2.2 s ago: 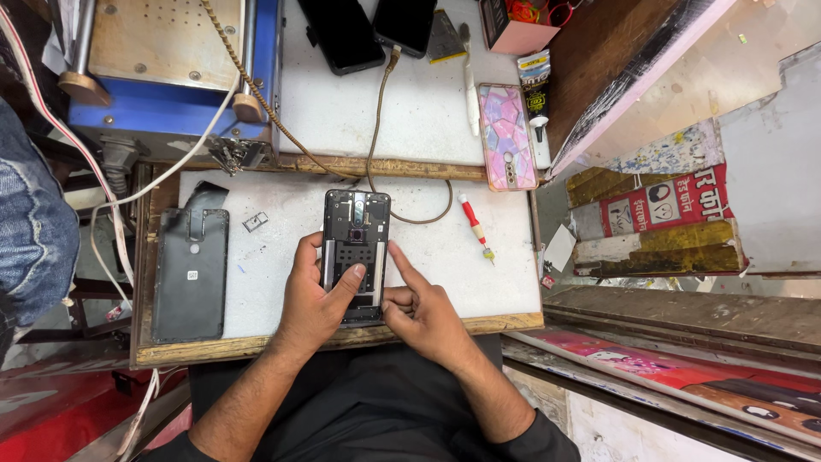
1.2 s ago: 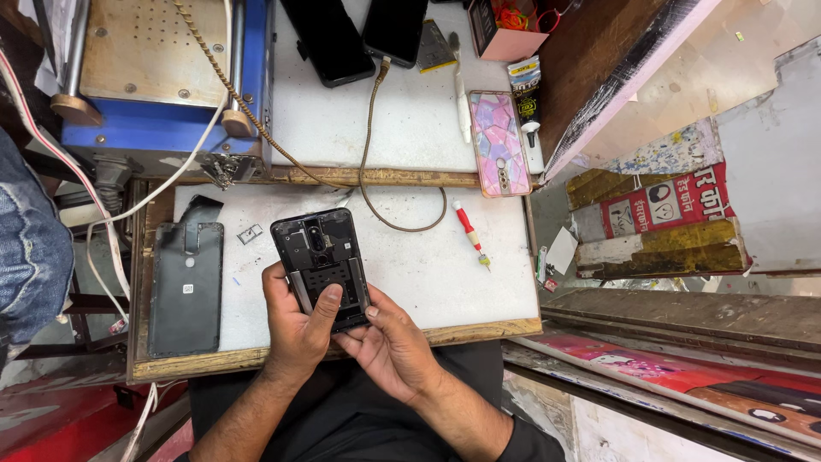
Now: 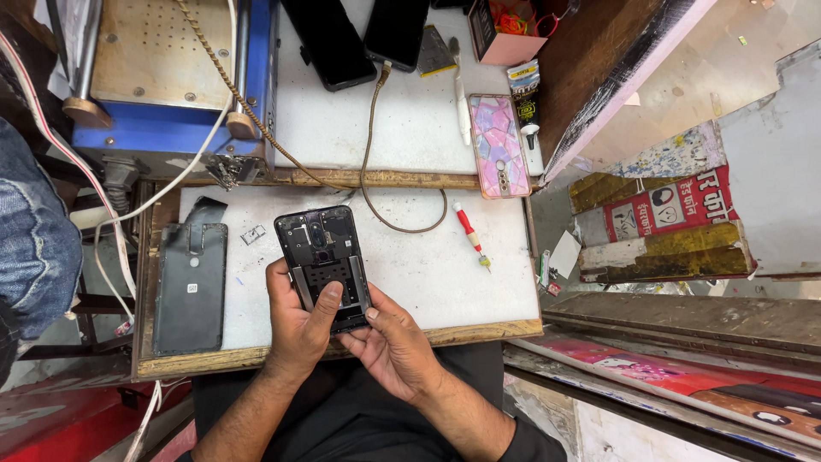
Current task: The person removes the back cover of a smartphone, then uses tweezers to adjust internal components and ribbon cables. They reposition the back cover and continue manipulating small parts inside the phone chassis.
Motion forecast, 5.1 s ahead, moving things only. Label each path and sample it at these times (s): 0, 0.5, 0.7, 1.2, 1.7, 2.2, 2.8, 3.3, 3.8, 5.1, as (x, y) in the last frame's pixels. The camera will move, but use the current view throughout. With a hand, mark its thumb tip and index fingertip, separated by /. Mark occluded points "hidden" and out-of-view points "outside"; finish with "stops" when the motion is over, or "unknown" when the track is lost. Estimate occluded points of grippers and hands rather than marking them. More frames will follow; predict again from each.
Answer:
black smartphone with exposed internals: (326, 269) (321, 266) (324, 265) (334, 269) (352, 273) stops
left hand: (335, 285)/(311, 260) (331, 280)/(308, 256) (335, 281)/(311, 256) (338, 281)/(319, 247) (356, 285)/(337, 248) (354, 283)/(337, 244) (353, 279)/(336, 243) (353, 282)/(336, 246) stops
right hand: (368, 308)/(347, 279) (404, 295)/(391, 287) (375, 324)/(379, 311) (376, 311)/(370, 257) (382, 272)/(376, 266) (379, 273)/(373, 267) (382, 306)/(373, 265) (382, 301)/(369, 266) (380, 302)/(370, 266) (381, 310)/(372, 266)

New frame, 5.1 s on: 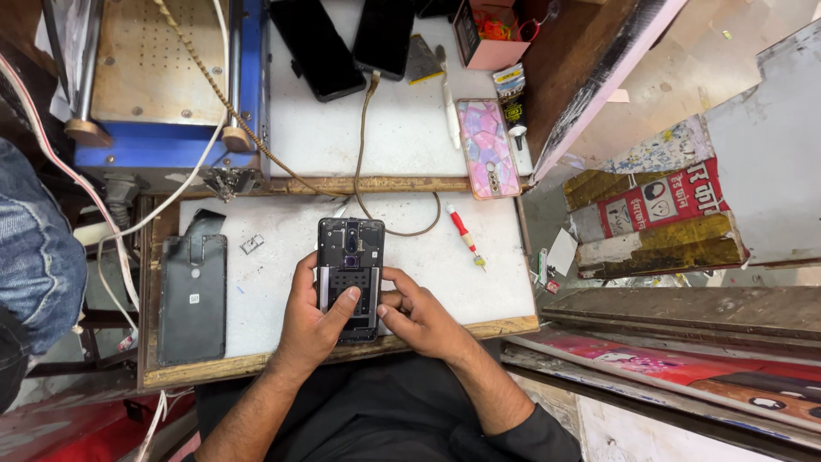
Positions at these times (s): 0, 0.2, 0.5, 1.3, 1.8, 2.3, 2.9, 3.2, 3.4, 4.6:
right hand: (379, 312)/(369, 269) (383, 323)/(373, 270) (380, 319)/(371, 269) (383, 320)/(375, 258) (381, 327)/(375, 255) (384, 328)/(377, 255) (383, 322)/(376, 256) (386, 334)/(377, 258) (382, 321)/(374, 259) (403, 294)/(398, 286)

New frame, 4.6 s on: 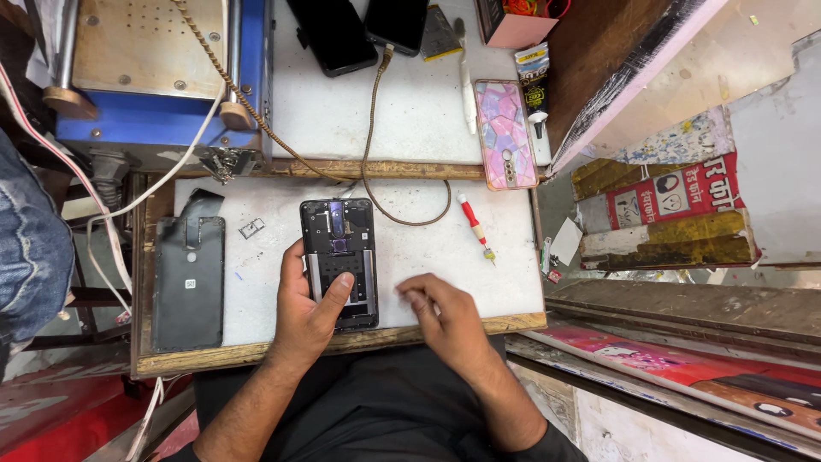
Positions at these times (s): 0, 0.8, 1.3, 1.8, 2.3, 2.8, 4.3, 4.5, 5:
black smartphone with exposed internals: (340, 263) (331, 263) (345, 268) (357, 270) (356, 270) (364, 276) (371, 274) (369, 272) (349, 265)
left hand: (347, 276)/(323, 238) (337, 276)/(316, 239) (349, 283)/(330, 244) (355, 286)/(341, 241) (350, 295)/(342, 244) (355, 298)/(350, 249) (364, 297)/(354, 246) (362, 296)/(353, 246) (347, 286)/(335, 237)
right hand: (405, 288)/(400, 279) (383, 296)/(379, 268) (385, 254)/(405, 199) (367, 275)/(406, 204) (404, 267)/(431, 204) (406, 243)/(405, 205) (416, 228)/(426, 227) (431, 236)/(437, 233) (445, 259)/(444, 260)

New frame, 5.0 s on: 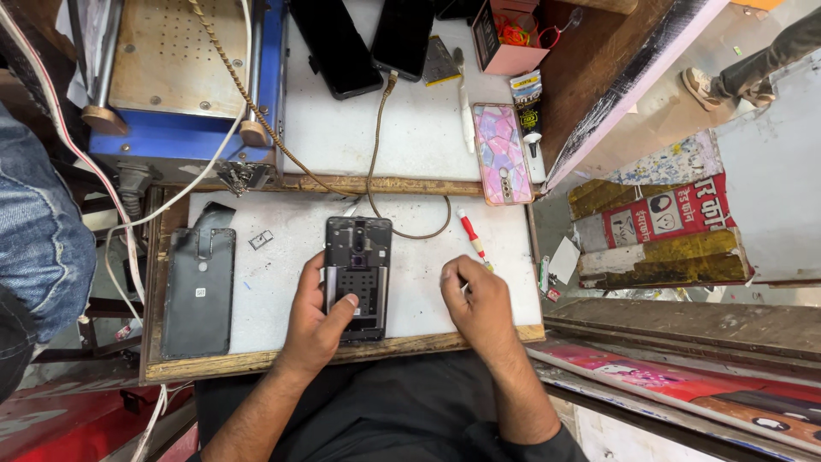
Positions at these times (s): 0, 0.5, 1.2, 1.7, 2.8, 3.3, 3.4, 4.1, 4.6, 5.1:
black smartphone with exposed internals: (355, 278) (383, 291) (378, 297) (378, 298) stops
left hand: (353, 299)/(343, 251) (367, 299)/(397, 255) (369, 302)/(384, 265) stops
right hand: (448, 274)/(447, 276) (471, 282)/(460, 274) (442, 298)/(437, 264) (445, 287)/(441, 261) (432, 283)/(424, 266) stops

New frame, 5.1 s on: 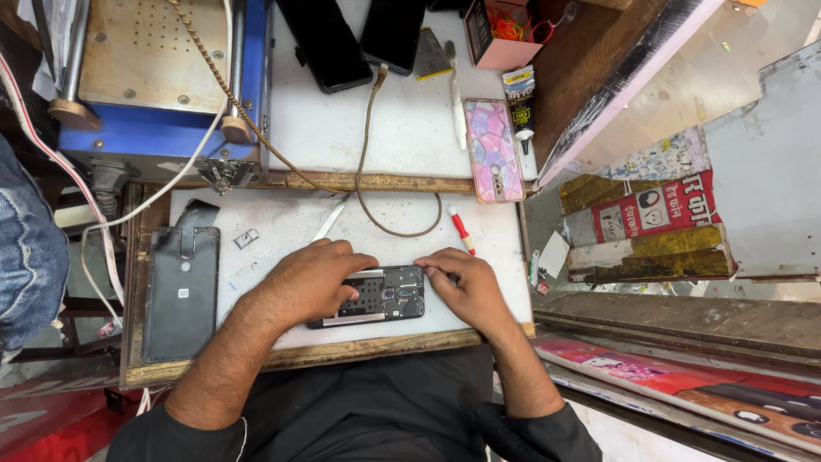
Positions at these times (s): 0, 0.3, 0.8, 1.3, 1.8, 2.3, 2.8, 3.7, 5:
right hand: (428, 273)/(418, 261) (425, 272)/(417, 261) (427, 272)/(420, 260) (420, 271)/(429, 275) (469, 275)/(470, 272) (436, 316)/(430, 265) (432, 308)/(421, 255) (426, 302)/(419, 258) (433, 310)/(423, 261)

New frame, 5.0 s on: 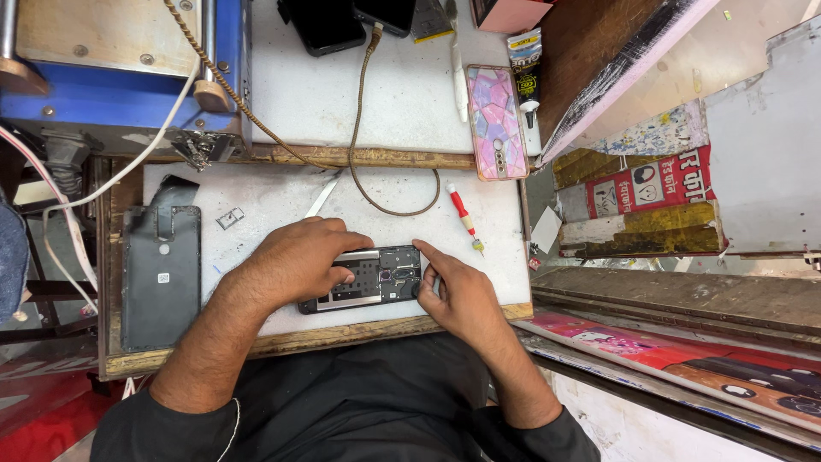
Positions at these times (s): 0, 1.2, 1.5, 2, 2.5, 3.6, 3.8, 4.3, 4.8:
black smartphone with exposed internals: (359, 278) (358, 282) (359, 280) (360, 278) (361, 274) (246, 267) (246, 262) (297, 239) (360, 271)
left hand: (352, 284)/(367, 248) (350, 287)/(366, 250) (352, 284)/(366, 248) (349, 282)/(368, 246) (352, 282)/(365, 239) (225, 295)/(220, 267) (224, 288)/(222, 259) (279, 258)/(276, 233) (350, 276)/(356, 253)
right hand: (428, 291)/(418, 241) (417, 287)/(423, 280) (419, 281)/(430, 282) (468, 264)/(472, 265) (442, 290)/(440, 276) (341, 313)/(329, 252) (356, 402)/(329, 364) (336, 369)/(323, 323) (416, 345)/(410, 342)

